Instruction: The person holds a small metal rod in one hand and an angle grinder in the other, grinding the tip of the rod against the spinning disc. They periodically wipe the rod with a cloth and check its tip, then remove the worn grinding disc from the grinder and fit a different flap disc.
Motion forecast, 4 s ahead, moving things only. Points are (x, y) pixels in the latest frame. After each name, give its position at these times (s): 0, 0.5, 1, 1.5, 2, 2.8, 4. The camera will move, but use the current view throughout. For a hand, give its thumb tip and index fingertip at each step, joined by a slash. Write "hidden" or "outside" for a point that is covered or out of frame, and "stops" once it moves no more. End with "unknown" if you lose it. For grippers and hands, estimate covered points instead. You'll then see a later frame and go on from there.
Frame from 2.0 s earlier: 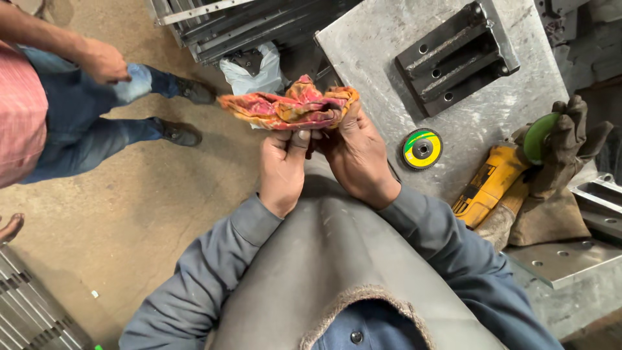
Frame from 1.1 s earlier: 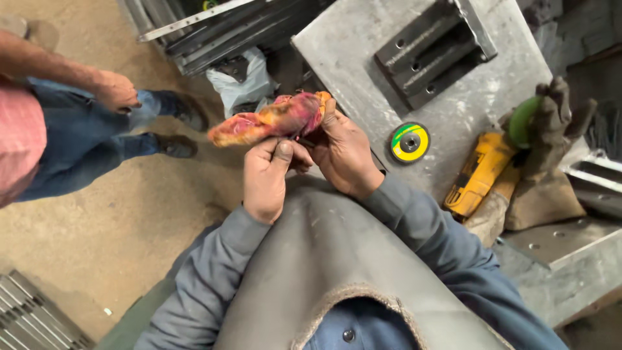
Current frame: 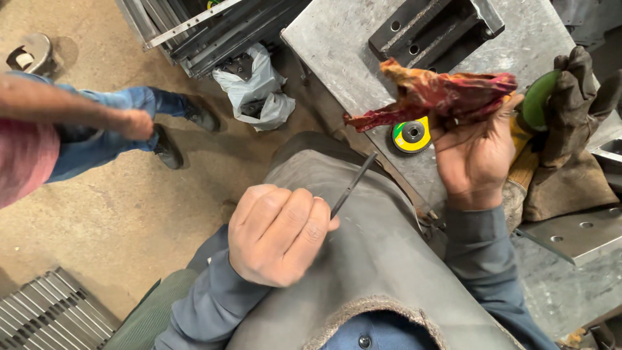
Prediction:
red and orange cloth rag: (442, 94) (499, 90) (387, 138) (354, 164) (374, 208) (462, 299) (585, 302)
small L-shaped metal rod (hex key): (353, 186) (363, 179) (325, 138) (333, 143) (315, 182) (315, 187) (430, 226)
left hand: (337, 208)/(322, 197) (340, 200)/(332, 192) (301, 165)/(314, 162) (301, 170)/(322, 160) (282, 204)/(294, 200) (294, 194)/(294, 200) (422, 257)/(434, 241)
right hand: (520, 101)/(476, 80) (596, 109)/(561, 77) (438, 128)/(433, 123) (367, 158)/(366, 146) (405, 200)/(389, 184) (539, 349)/(522, 312) outside

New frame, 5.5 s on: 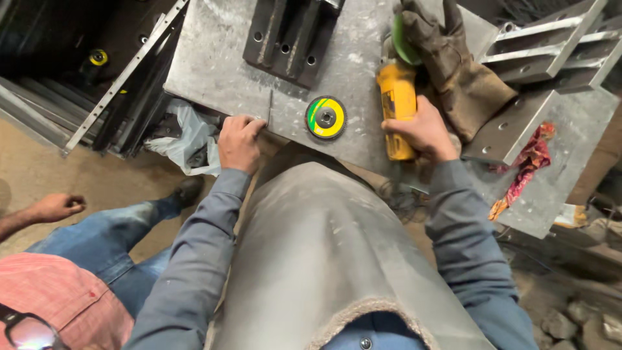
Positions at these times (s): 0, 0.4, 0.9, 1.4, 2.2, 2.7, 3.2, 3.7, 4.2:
small L-shaped metal rod (hex key): (269, 110) (266, 103) (265, 101) (268, 97) (268, 97) (268, 97) (285, 109) (304, 123) (323, 115)
yellow angle grinder with green disc: (398, 97) (363, 105) (362, 109) (418, 102) (432, 95) (437, 115) (438, 142) (451, 131) (456, 129)
left hand: (258, 128)/(265, 117) (257, 118)/(261, 110) (259, 113)/(259, 102) (289, 134)/(275, 115) (408, 185)/(393, 146) (270, 133)/(264, 125) (266, 121)/(264, 116) (289, 132)/(291, 130) (314, 129)/(314, 122)
right hand: (379, 123)/(399, 108) (361, 141)/(370, 109) (354, 143)/(354, 125) (402, 137)/(394, 100) (429, 107)/(413, 81) (433, 127)/(426, 103) (431, 159)/(423, 137) (447, 144)/(438, 126) (443, 146)/(435, 126)

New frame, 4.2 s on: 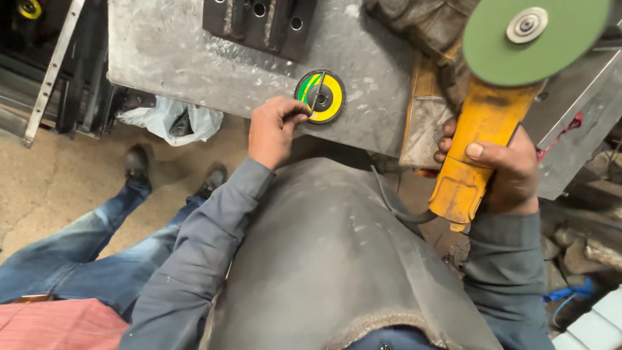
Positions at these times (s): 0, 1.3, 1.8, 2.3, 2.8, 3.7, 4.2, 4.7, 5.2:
small L-shaped metal rod (hex key): (317, 94) (324, 116) (320, 135) (322, 143) (327, 143) (343, 142) (335, 140) (306, 133) (316, 129)
yellow angle grinder with green disc: (489, 124) (424, 170) (415, 173) (405, 182) (403, 200) (426, 193) (418, 194) (418, 198) (415, 199)
yellow and green flap disc: (320, 96) (320, 96) (320, 96) (320, 96) (320, 96) (320, 96) (320, 96) (297, 102) (291, 106)
left hand: (307, 114)/(307, 105) (307, 127)/(300, 120) (304, 149)/(303, 144) (299, 151)/(301, 146) (299, 157)/(310, 145) (322, 163)/(328, 154) (322, 155)/(322, 153) (295, 137)/(296, 137) (308, 145)/(310, 145)
right hand: (472, 149)/(460, 114) (414, 194)/(407, 163) (406, 197)/(399, 168) (396, 202)/(391, 175) (393, 220)/(390, 194) (416, 216)/(409, 190) (409, 216)/(403, 192) (408, 220)/(401, 196) (406, 221)/(400, 197)

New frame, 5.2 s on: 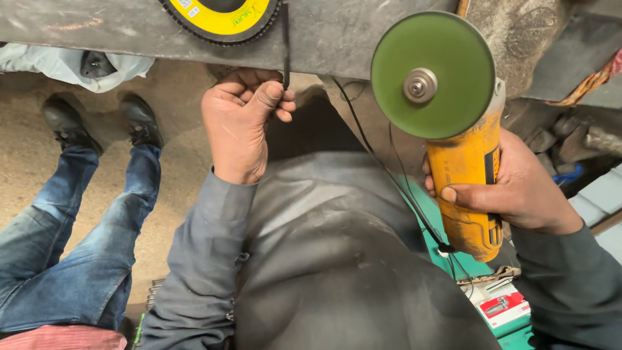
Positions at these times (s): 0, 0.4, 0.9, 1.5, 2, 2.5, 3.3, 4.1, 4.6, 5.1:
small L-shaped metal rod (hex key): (286, 49) (310, 60) (306, 53) (294, 55) (290, 54) (277, 48) (301, 63) (294, 69) (291, 68) (290, 66)
yellow angle grinder with green disc: (463, 156) (463, 153) (459, 150) (449, 145) (448, 144) (448, 145) (448, 144) (446, 141) (451, 136) (454, 136)
left hand: (277, 82)/(280, 80) (289, 91)/(292, 90) (275, 82)/(266, 69) (257, 80)/(248, 64) (272, 95)/(257, 79) (267, 91)/(256, 82) (270, 93)/(266, 73) (279, 79)/(272, 76) (272, 79)/(271, 74) (270, 81)/(270, 73)
right hand: (450, 194)/(434, 150) (449, 194)/(431, 148) (445, 191)/(428, 144) (435, 187)/(421, 141) (432, 187)/(420, 142) (435, 187)/(419, 144) (432, 188)/(420, 140) (430, 189)/(425, 142) (438, 191)/(432, 145) (436, 193)/(435, 141)

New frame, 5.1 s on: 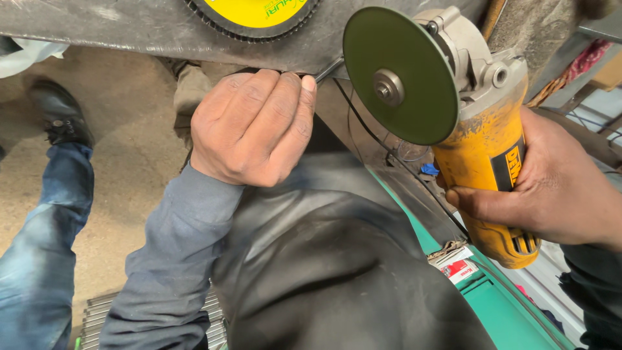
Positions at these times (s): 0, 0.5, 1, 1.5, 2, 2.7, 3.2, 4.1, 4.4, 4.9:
small L-shaped metal rod (hex key): (329, 69) (328, 66) (327, 67) (324, 66) (322, 65) (321, 64) (321, 64) (323, 66) (337, 56) (328, 63)
yellow angle grinder with green disc: (478, 146) (482, 144) (482, 144) (482, 142) (483, 138) (484, 139) (484, 139) (486, 138) (507, 139) (490, 137)
right hand: (460, 203)/(457, 150) (462, 198)/(463, 145) (464, 197)/(464, 151) (463, 196)/(463, 145) (463, 195)/(460, 144) (462, 195)/(459, 140) (462, 194)/(457, 141) (464, 192)/(464, 140) (483, 194)/(476, 142) (471, 192)/(465, 144)

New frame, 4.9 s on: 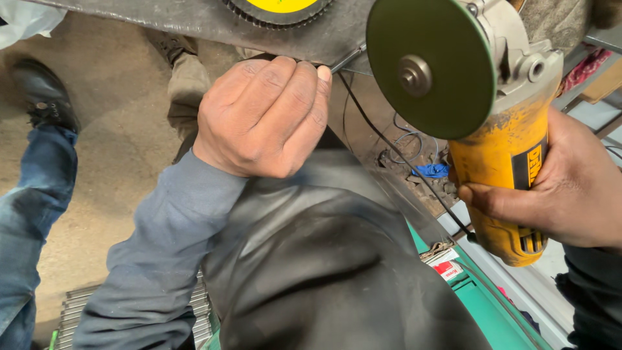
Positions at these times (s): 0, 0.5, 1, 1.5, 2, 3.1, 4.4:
small L-shaped metal rod (hex key): (349, 58) (344, 60) (344, 60) (356, 87) (388, 232) outside outside
yellow angle grinder with green disc: (498, 143) (495, 141) (497, 141) (568, 135) outside outside (605, 70)
left hand: (310, 75)/(321, 70) (312, 71)/(319, 74) (313, 73)/(322, 72) (314, 118)/(310, 114) (337, 281)/(315, 282) outside outside
right hand: (476, 196)/(472, 149) (475, 196)/(467, 146) (474, 195)/(469, 141) (521, 174)/(511, 127) (621, 190)/(601, 119) (593, 246)/(562, 185) (442, 161)/(517, 59)

